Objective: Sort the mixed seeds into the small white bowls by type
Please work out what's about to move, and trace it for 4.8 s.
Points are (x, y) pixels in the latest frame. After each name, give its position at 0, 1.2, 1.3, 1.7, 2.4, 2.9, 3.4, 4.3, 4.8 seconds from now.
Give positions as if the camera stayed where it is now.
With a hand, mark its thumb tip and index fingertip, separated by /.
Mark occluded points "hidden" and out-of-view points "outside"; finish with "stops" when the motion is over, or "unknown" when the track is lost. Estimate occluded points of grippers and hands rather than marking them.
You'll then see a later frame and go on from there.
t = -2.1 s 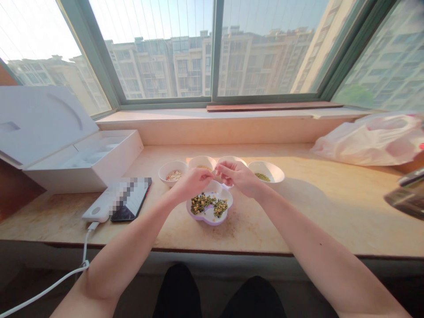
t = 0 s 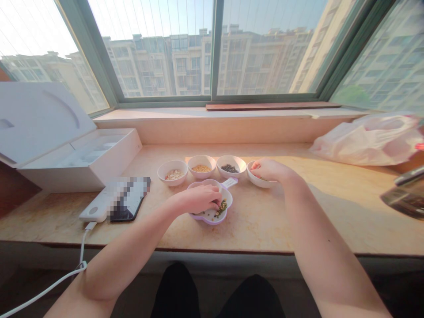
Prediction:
mixed seeds: (216, 209) (209, 205) (209, 205) (209, 205) (211, 207) (209, 205) (209, 205) (202, 205) (204, 209)
left hand: (219, 208)/(217, 209) (215, 169)/(218, 177) (211, 173)/(212, 182) (210, 204)/(209, 204) (207, 201)/(206, 205) (213, 194)/(213, 197) (202, 168)/(206, 171) (203, 168)/(208, 172) (204, 169)/(210, 171)
right hand: (256, 177)/(258, 178) (212, 173)/(212, 175) (213, 172)/(212, 175) (217, 162)/(221, 176) (216, 165)/(219, 177) (244, 160)/(245, 162) (255, 171)/(255, 174) (196, 208)/(197, 203) (198, 202)/(196, 207)

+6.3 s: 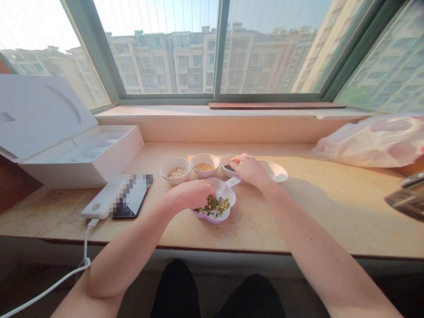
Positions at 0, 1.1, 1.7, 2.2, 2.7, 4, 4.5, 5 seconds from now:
left hand: (206, 197)/(213, 203) (212, 192)/(214, 199) (201, 164)/(201, 170) (204, 164)/(204, 171) (204, 166)/(206, 170) (204, 202)/(208, 207) (206, 197)/(209, 205) (209, 193)/(213, 200)
right hand: (233, 164)/(230, 164) (231, 163)/(228, 164) (211, 210)/(207, 200) (209, 204)/(208, 209) (210, 201)/(205, 206) (232, 163)/(227, 161) (228, 164)/(224, 164) (227, 164)/(223, 165)

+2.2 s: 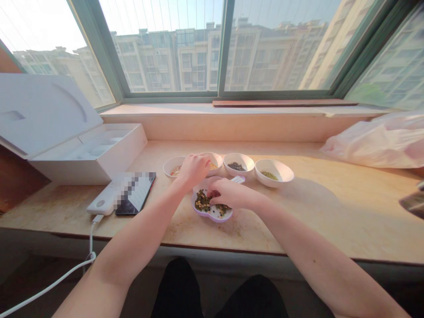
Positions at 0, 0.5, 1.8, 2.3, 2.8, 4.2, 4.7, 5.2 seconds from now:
left hand: (207, 163)/(207, 169) (207, 164)/(209, 169) (207, 200)/(210, 206) (209, 196)/(212, 204) (211, 192)/(216, 199) (208, 164)/(212, 165) stops
right hand: (211, 203)/(210, 208) (213, 200)/(208, 205) (236, 161)/(230, 160) (231, 163)/(227, 163) (231, 163)/(226, 164) unknown

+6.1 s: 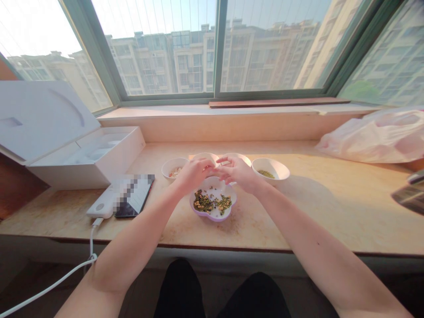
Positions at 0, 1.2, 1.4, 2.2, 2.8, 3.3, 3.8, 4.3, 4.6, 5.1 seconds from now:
left hand: (213, 167)/(215, 171) (204, 162)/(206, 165) (203, 161)/(205, 165) (220, 167)/(221, 166) (203, 160)/(205, 165) (204, 161)/(205, 165) (206, 161)/(205, 164) (206, 163)/(209, 165) (207, 165)/(212, 167) (207, 202)/(211, 206)
right hand: (214, 169)/(216, 165) (204, 200)/(201, 205) (203, 201)/(204, 204) (217, 160)/(224, 172) (209, 212)/(204, 200) (209, 205)/(208, 208) (209, 201)/(206, 206) (207, 199)/(208, 204) (209, 199)/(206, 204) (252, 156)/(246, 156)

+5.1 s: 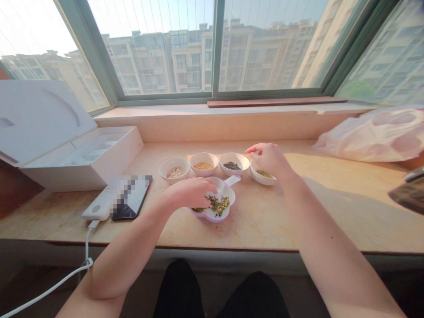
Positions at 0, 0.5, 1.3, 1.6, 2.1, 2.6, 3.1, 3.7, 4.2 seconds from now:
left hand: (205, 202)/(209, 206) (205, 200)/(205, 208) (208, 190)/(214, 196) (209, 184)/(220, 184) (218, 175)/(223, 170) (211, 173)/(218, 172) (209, 189)/(213, 195) (209, 188)/(216, 193) (210, 180)/(218, 179)
right hand: (251, 155)/(245, 155) (264, 168)/(261, 168) (261, 161)/(261, 165) (258, 159)/(258, 162) (221, 173)/(223, 181) (220, 168)/(220, 172) (233, 159)/(233, 159) (262, 166)/(259, 166) (253, 160)/(253, 160)

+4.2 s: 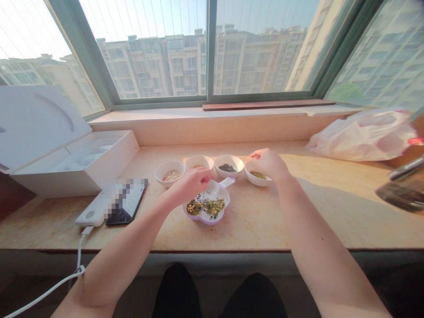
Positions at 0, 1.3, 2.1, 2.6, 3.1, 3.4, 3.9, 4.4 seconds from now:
left hand: (206, 182)/(213, 182) (204, 187)/(208, 192) (204, 191)/(209, 200) (209, 177)/(211, 170) (211, 173)/(206, 165) (211, 173)/(207, 167) (205, 191)/(211, 196) (209, 191)/(210, 199)
right hand: (248, 162)/(248, 162) (220, 157)/(220, 168) unknown

